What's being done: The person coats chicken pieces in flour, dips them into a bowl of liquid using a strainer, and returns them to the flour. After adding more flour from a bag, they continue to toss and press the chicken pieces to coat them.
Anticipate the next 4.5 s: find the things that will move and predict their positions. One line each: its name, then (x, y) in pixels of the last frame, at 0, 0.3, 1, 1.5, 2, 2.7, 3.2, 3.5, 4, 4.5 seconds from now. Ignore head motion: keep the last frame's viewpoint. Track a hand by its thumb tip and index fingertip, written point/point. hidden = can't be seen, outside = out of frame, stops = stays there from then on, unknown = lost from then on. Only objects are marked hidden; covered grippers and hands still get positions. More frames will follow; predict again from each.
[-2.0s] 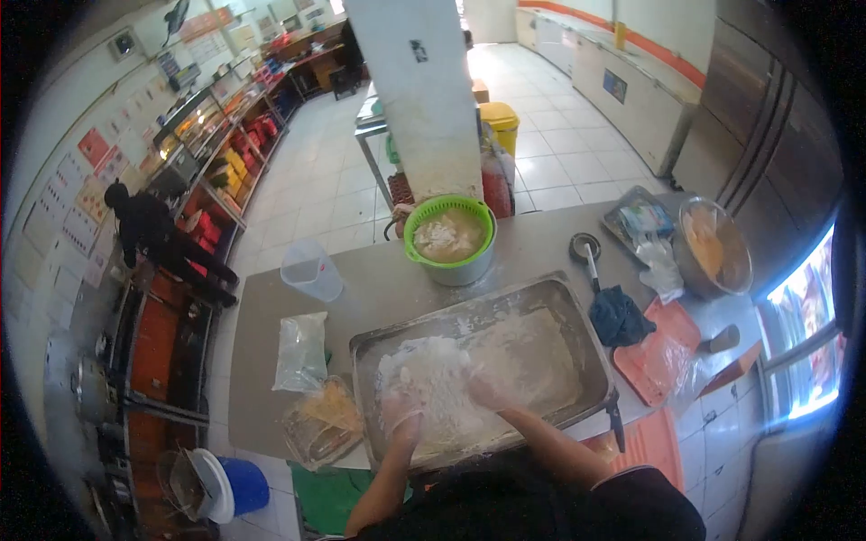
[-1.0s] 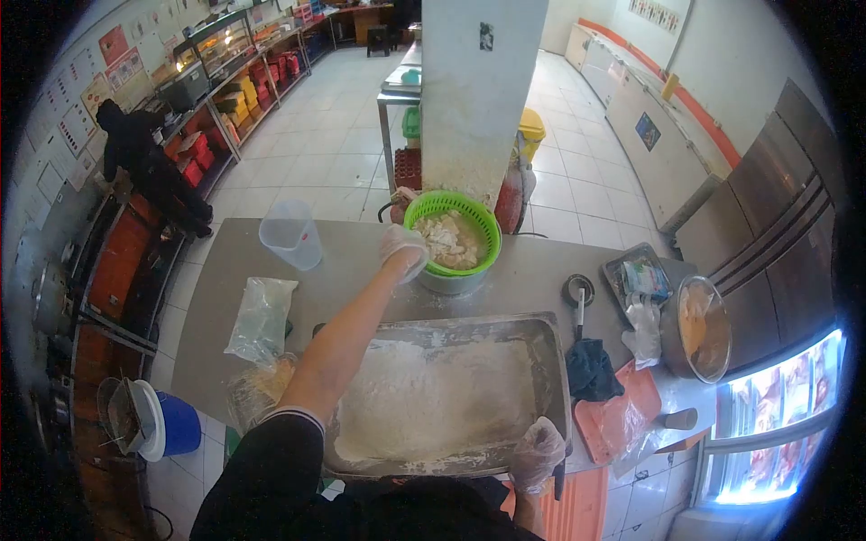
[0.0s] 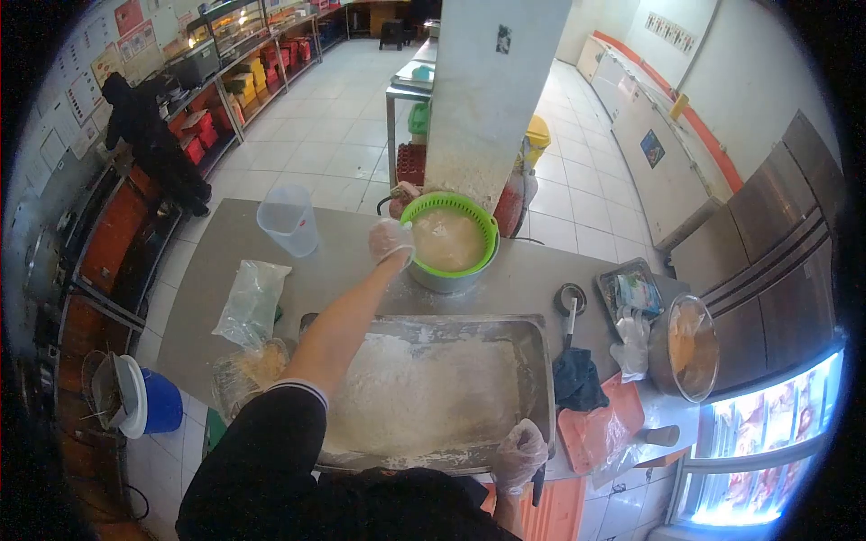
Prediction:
green plastic strainer: (448, 234) (450, 231) (449, 234) (450, 231) (447, 217) (450, 205) (455, 198) (456, 197) (457, 194) (459, 190)
batch of chicken pieces: (448, 239) (448, 238) (446, 239) (449, 239) (445, 225) (448, 213) (451, 206) (452, 205) (453, 200) (456, 196)
left hand: (411, 227)/(399, 231) (414, 215)/(398, 218) (410, 222)/(396, 226) (418, 223)/(416, 213) (404, 215)/(400, 215) (406, 204)/(398, 202) (411, 194)/(402, 198) (412, 194)/(401, 195) (411, 192)/(403, 191) (411, 192)/(403, 188)

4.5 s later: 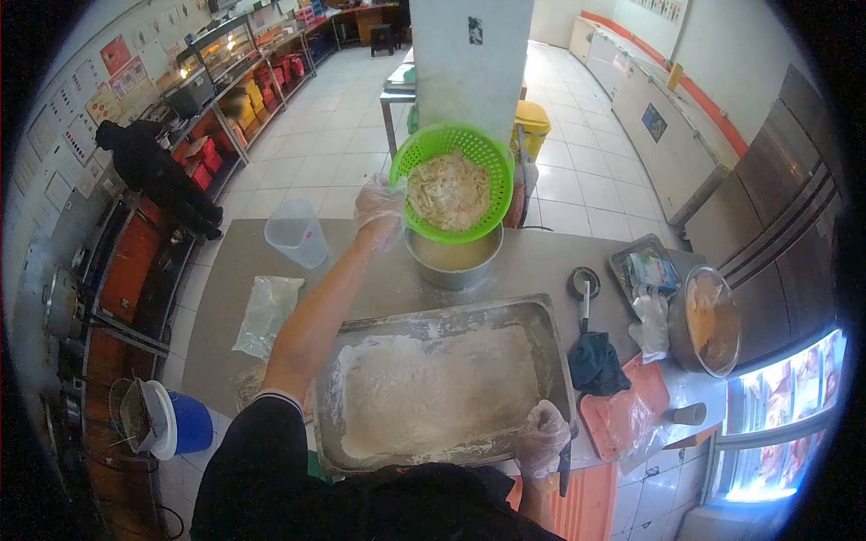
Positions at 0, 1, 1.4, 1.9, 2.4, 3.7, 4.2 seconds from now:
green plastic strainer: (452, 184) (453, 173) (455, 167) (455, 164) (456, 164) (419, 364) (419, 367)
batch of chicken pieces: (449, 191) (452, 182) (453, 178) (454, 174) (453, 175) (425, 362) (432, 363)
left hand: (406, 192)/(397, 189) (404, 179)/(399, 181) (402, 179)/(396, 176) (407, 169)/(400, 171) (408, 168)/(401, 171) (371, 398)/(369, 401) (373, 388)/(370, 385)
right hand: (541, 413)/(538, 423) (540, 412)/(538, 423) (539, 413)/(537, 423) (540, 413)/(538, 423) (539, 413)/(538, 423) (467, 378)/(476, 367) (467, 395)/(477, 379)

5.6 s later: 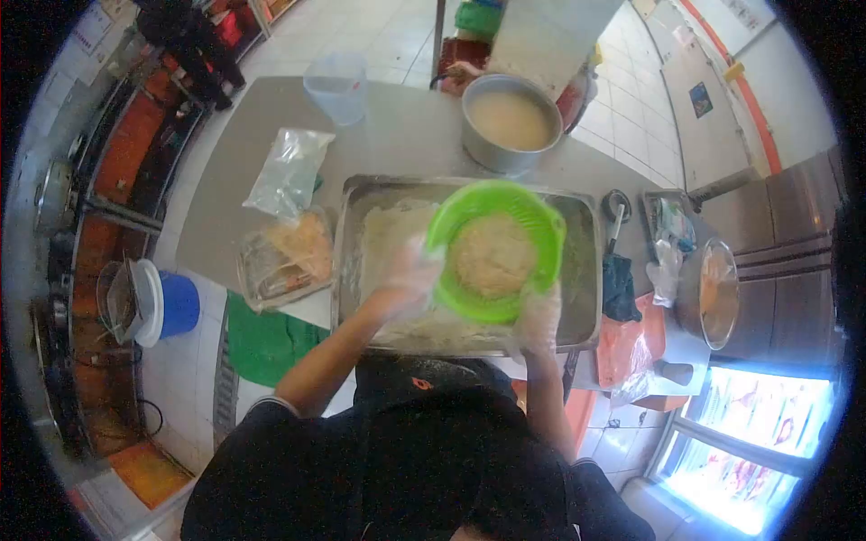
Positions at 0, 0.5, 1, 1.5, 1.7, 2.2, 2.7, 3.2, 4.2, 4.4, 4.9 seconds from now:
green plastic strainer: (494, 252) (489, 228) (466, 241) (515, 160) (551, 100) (508, 111) stops
batch of chicken pieces: (492, 254) (476, 224) (465, 249) (453, 275) (453, 275) (453, 275) (457, 267) (463, 272) (476, 255) (472, 273) (476, 269)
left hand: (460, 259)/(463, 259) (433, 242)/(431, 221) (382, 268)/(403, 239) (389, 190)/(376, 176) (383, 221)/(381, 221) (387, 257)/(386, 259) (404, 256)/(406, 261) (421, 275)/(443, 285) (458, 232)/(463, 236) (452, 246)/(455, 250) (455, 250)/(472, 252)
right hand: (533, 295)/(537, 279) (534, 252)/(538, 235) (528, 257)/(527, 234) (561, 199)/(562, 198) (561, 152)/(567, 149) (465, 220)/(471, 222) (496, 228)/(501, 225) (495, 260)/(481, 270) (496, 220)/(490, 221) (501, 251)/(498, 248) (502, 248)/(485, 252)

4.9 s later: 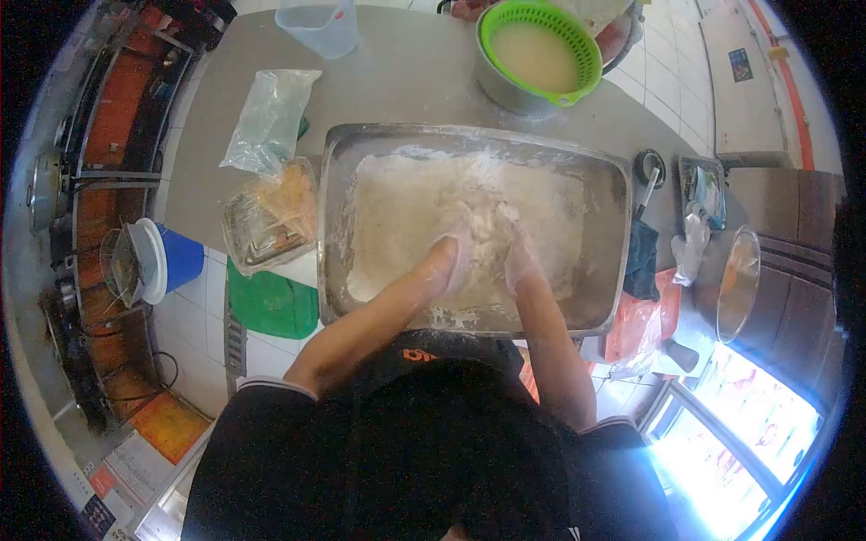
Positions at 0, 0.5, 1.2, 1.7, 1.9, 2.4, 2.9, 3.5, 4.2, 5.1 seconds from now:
batch of chicken pieces: (484, 235) (489, 219) (483, 221) (482, 247) (482, 262) (486, 223) (477, 221) (485, 241) (469, 248) (469, 212)
left hand: (460, 217)/(481, 213) (462, 182)/(482, 186) (476, 175)/(481, 177) (466, 209)/(472, 207) (436, 206)/(442, 209) (456, 232)/(448, 225) (445, 192)/(444, 185) (441, 223)/(423, 222) (396, 192)/(407, 206) (432, 179)/(424, 164)
right hand: (517, 213)/(497, 213) (515, 179)/(495, 175) (511, 173)/(502, 176) (498, 215)/(487, 214) (515, 235)/(511, 234) (529, 230)/(514, 223) (514, 182)/(506, 186) (540, 240)/(514, 236) (521, 238)/(519, 241) (511, 179)/(511, 178)

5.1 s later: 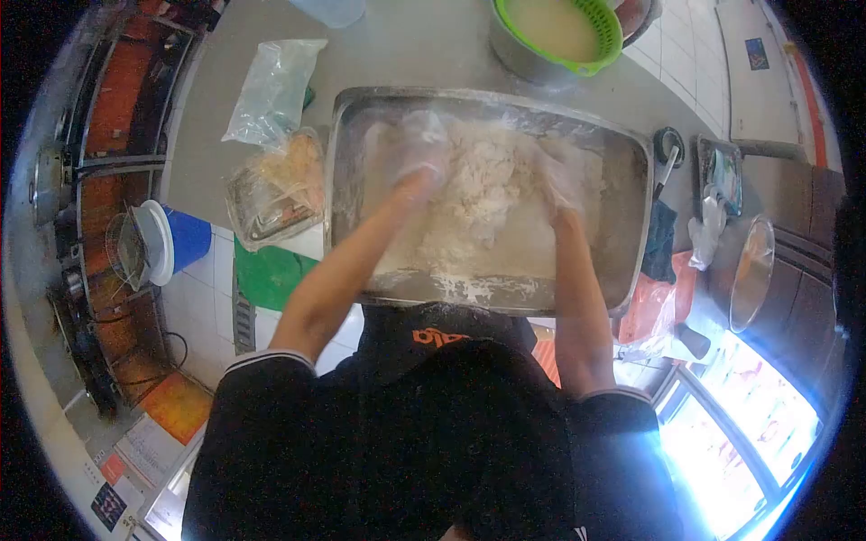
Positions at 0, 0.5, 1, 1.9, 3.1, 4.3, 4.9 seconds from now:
batch of chicken pieces: (484, 183) (490, 204) (493, 204) (481, 206) (490, 201) (475, 202) (469, 209)
left hand: (446, 148)/(436, 132) (449, 172)/(453, 180) (458, 172)/(452, 182) (460, 164)/(430, 154) (452, 181)/(452, 177) (450, 135)/(466, 152) (450, 170)/(444, 179)
right hand: (528, 149)/(527, 149) (536, 184)/(534, 187) (535, 195)/(515, 185) (525, 169)/(522, 158) (512, 217)/(510, 207) (494, 175)/(483, 171) (481, 224)/(482, 215)

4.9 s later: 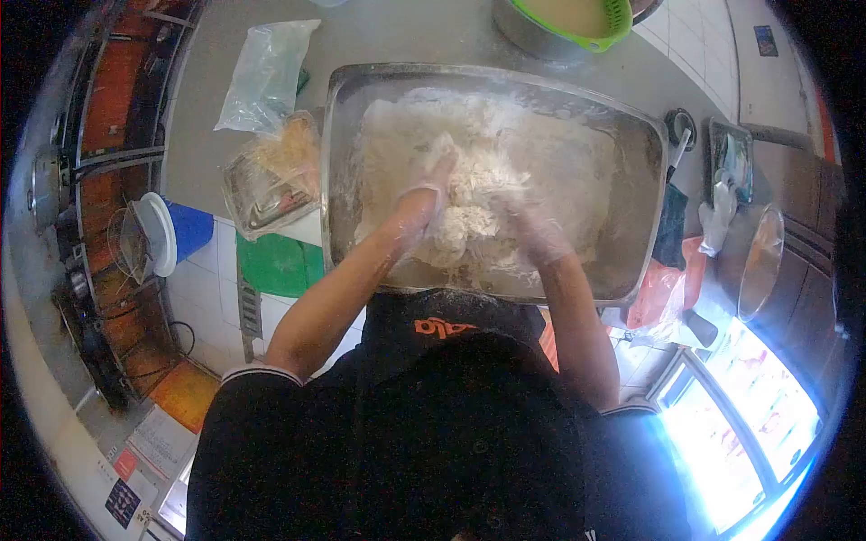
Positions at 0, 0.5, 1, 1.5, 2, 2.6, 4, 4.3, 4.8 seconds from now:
batch of chicken pieces: (474, 192) (491, 184) (507, 178) (478, 189) stops
left hand: (453, 151)/(447, 160) (464, 145)/(455, 149) (472, 121)/(458, 123) (540, 247)/(536, 244) (536, 291)/(534, 267) (518, 171)/(488, 92) (475, 170)/(486, 151) (446, 209)/(453, 181) (302, 333)/(295, 317)
right hand: (487, 208)/(488, 197) (521, 159)/(516, 153) (520, 170)/(517, 160) (655, 196)/(600, 135) (673, 218)/(629, 162) (452, 228)/(447, 230) (521, 155)/(501, 122) (544, 199)/(536, 166) (319, 410)/(329, 406)

